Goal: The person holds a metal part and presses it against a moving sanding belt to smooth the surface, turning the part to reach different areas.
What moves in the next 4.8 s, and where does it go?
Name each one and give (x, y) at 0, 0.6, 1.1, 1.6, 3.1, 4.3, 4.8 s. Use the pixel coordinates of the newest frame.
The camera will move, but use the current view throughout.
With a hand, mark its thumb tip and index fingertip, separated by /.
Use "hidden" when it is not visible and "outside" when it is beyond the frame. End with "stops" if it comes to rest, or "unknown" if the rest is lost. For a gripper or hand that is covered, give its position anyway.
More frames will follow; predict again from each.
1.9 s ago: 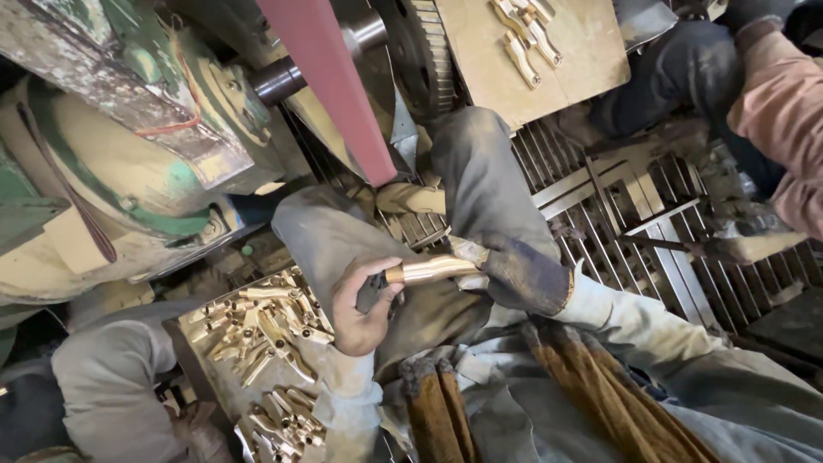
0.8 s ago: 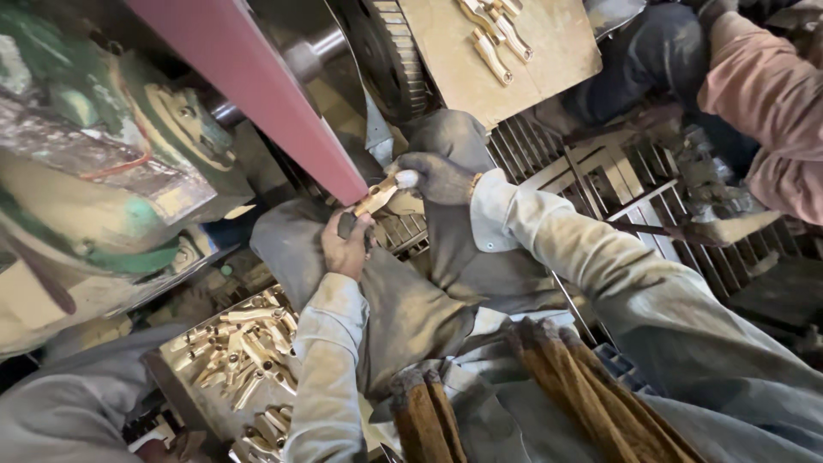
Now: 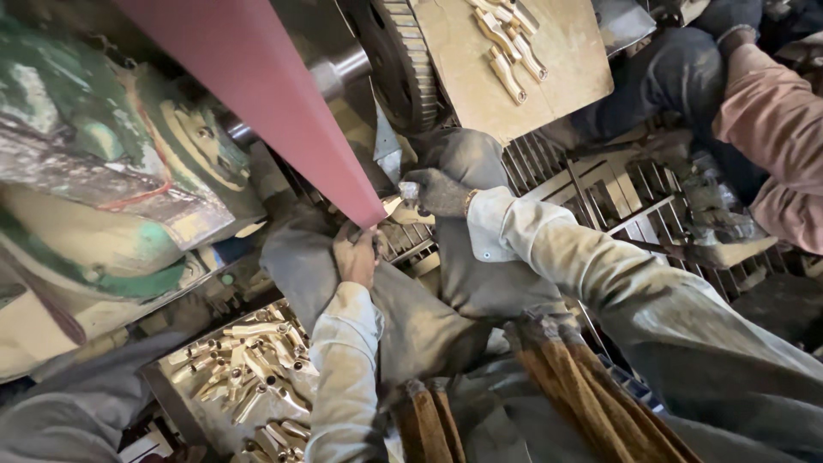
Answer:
curved brass lever handle: (390, 207) (437, 292) (386, 215) (387, 210) (371, 231) (375, 265) (430, 348)
left hand: (374, 223)/(372, 218) (400, 321)/(389, 304) (365, 237)/(365, 231) (367, 220)/(368, 216) (346, 245)/(341, 243) (382, 284)/(365, 281) (397, 319)/(419, 316)
right hand: (409, 199)/(397, 191) (470, 296)/(450, 270) (406, 192)/(400, 195) (409, 189)/(406, 189) (395, 208)/(391, 205) (395, 233)/(377, 242) (426, 367)/(402, 343)

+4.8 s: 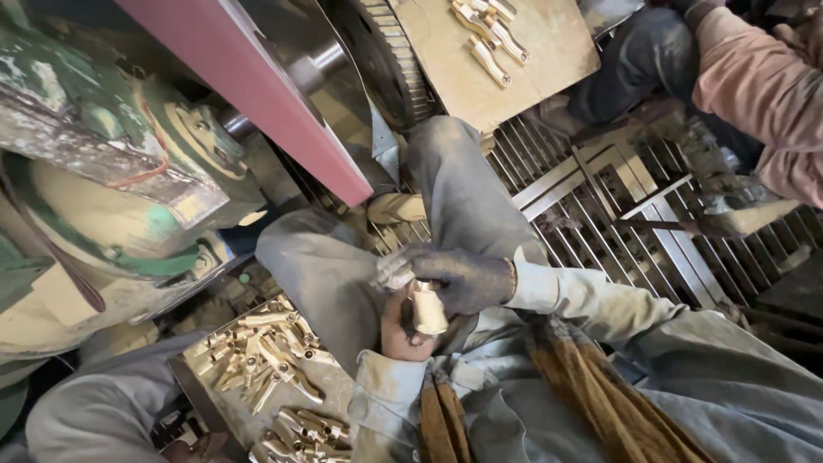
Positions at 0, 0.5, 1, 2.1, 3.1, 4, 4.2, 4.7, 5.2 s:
curved brass lever handle: (426, 306) (391, 248) (380, 197) (391, 211) (358, 212) (365, 212) (375, 222) (501, 94) (574, 14)
curved brass lever handle: (305, 385) (305, 385) (305, 385) (305, 385) (305, 385) (305, 385) (305, 385) (313, 380) (320, 376)
left hand: (398, 289)/(419, 285) (374, 272)/(362, 254) (352, 214)/(354, 210) (362, 217)/(383, 220) (344, 218)/(334, 218) (375, 204)/(358, 210) (392, 226)/(371, 228) (306, 316)/(294, 319) (310, 322)/(304, 326)
right hand: (417, 312)/(391, 286) (411, 250)/(394, 227) (392, 191)/(383, 182) (391, 220)/(401, 200) (374, 199)/(365, 199) (369, 224)/(360, 220) (388, 232)/(373, 227) (511, 87)/(508, 75) outside

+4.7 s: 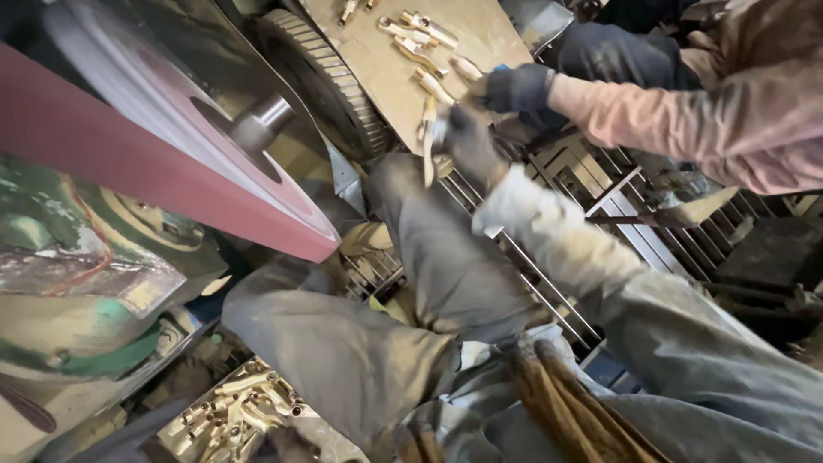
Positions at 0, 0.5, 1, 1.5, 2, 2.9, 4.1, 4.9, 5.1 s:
curved brass lever handle: (428, 139) (484, 52) (421, 92) stops
curved brass lever handle: (288, 460) (293, 457) (298, 454) (316, 405) (368, 332) (327, 256) (321, 259) (324, 264) (328, 264)
left hand: (266, 404)/(253, 409) (277, 394)/(272, 399) (307, 456)/(310, 462) (351, 386)/(343, 378) (351, 350)/(339, 334) (318, 269)/(309, 261) (313, 279)/(302, 274) (315, 280)/(303, 276) (319, 276)/(311, 275)
right hand: (436, 131)/(431, 120) (479, 33)/(483, 25) (423, 158)/(425, 155) (365, 408)/(330, 383) (407, 319)/(383, 304) (351, 245)/(341, 233) (343, 250)/(330, 241) stops

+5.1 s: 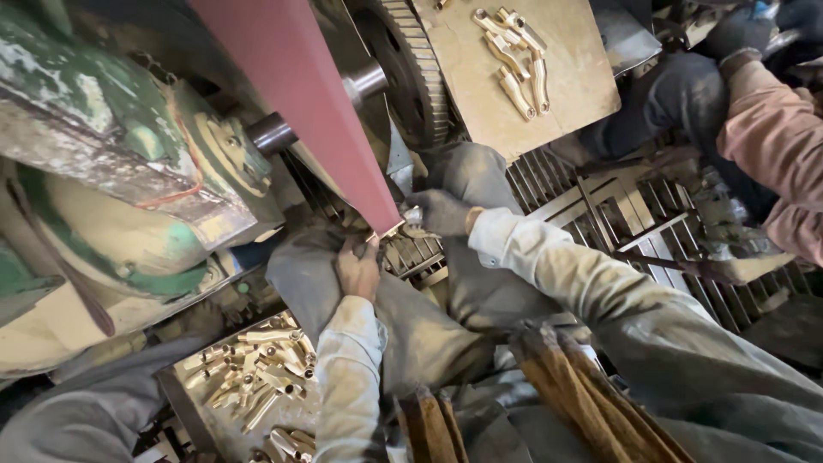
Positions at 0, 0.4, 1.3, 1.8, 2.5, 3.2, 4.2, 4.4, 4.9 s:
curved brass lever handle: (391, 228) (394, 230) (425, 260) (392, 221) (395, 213) (409, 249) (399, 209) (401, 213) (405, 259)
left hand: (376, 237)/(367, 234) (376, 245)/(365, 237) (394, 277)/(395, 274) (381, 235)/(374, 229) (380, 224)/(378, 222) (388, 269)/(381, 258) (378, 218)/(381, 218) (382, 216)/(385, 218) (375, 264)/(384, 257)
right hand: (406, 221)/(399, 210) (416, 231)/(408, 212) (443, 260)/(429, 244) (417, 209)/(404, 204) (417, 205)/(406, 200) (441, 230)/(425, 221) (418, 200)/(415, 189) (418, 203)/(416, 191) (442, 269)/(440, 245)

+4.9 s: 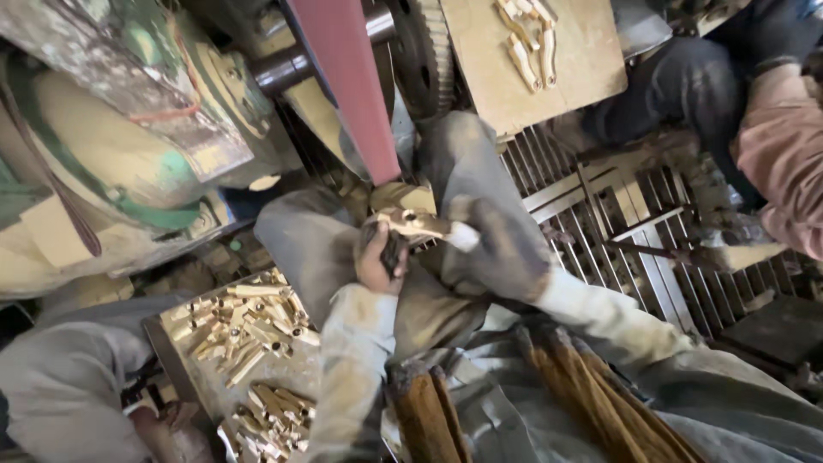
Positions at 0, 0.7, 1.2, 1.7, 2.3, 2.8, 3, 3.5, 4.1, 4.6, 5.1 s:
curved brass lever handle: (414, 224) (410, 270) (403, 223) (384, 190) (390, 188) (388, 190) (387, 196) (447, 290) (412, 254) (398, 189) (402, 182)
left hand: (382, 228)/(391, 222) (360, 285)/(361, 257) (369, 243)/(363, 227) (359, 199)/(358, 193) (373, 197)/(363, 194) (382, 195)/(367, 192) (388, 199)/(374, 195) (387, 298)/(391, 275) (394, 282)/(382, 261) (377, 208)/(375, 197) (367, 190)/(370, 188)
right hand: (452, 234)/(453, 211) (457, 294)/(447, 240) (439, 220)/(429, 198) (415, 176)/(413, 170) (411, 164)/(402, 165) (397, 170)/(387, 172) (387, 187)/(380, 191) (486, 286)/(467, 255) (436, 264)/(431, 238) (422, 189)/(412, 173) (414, 179)/(410, 169)

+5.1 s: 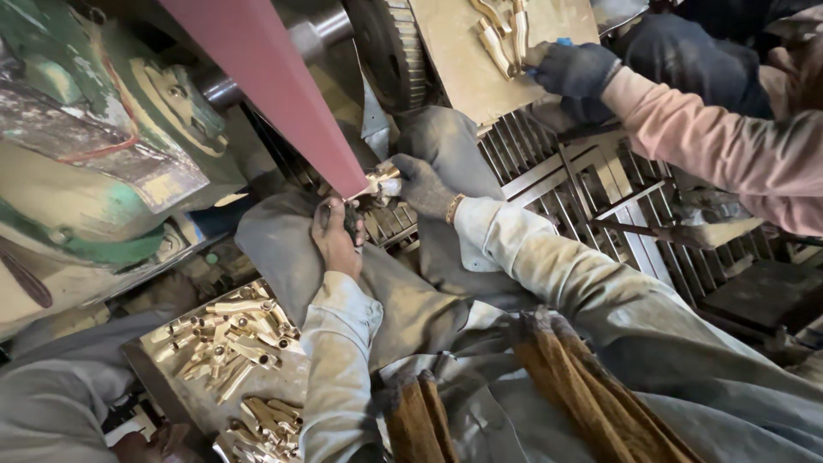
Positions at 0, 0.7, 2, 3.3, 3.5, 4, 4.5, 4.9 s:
curved brass lever handle: (370, 188) (373, 189) (344, 199) (359, 216) (389, 255) (473, 87) outside outside
left hand: (334, 200)/(339, 198) (338, 183)/(353, 183) (324, 210)/(318, 208) (369, 224)/(348, 222) (372, 281)/(353, 265) (348, 258)/(335, 244) (299, 277)/(285, 270) (281, 320)/(280, 321)
right hand: (383, 183)/(378, 173) (375, 182)/(381, 167) (362, 188)/(353, 186) (378, 207)/(363, 206) (423, 247)/(403, 237) (492, 114)/(490, 97) outside (527, 24)/outside

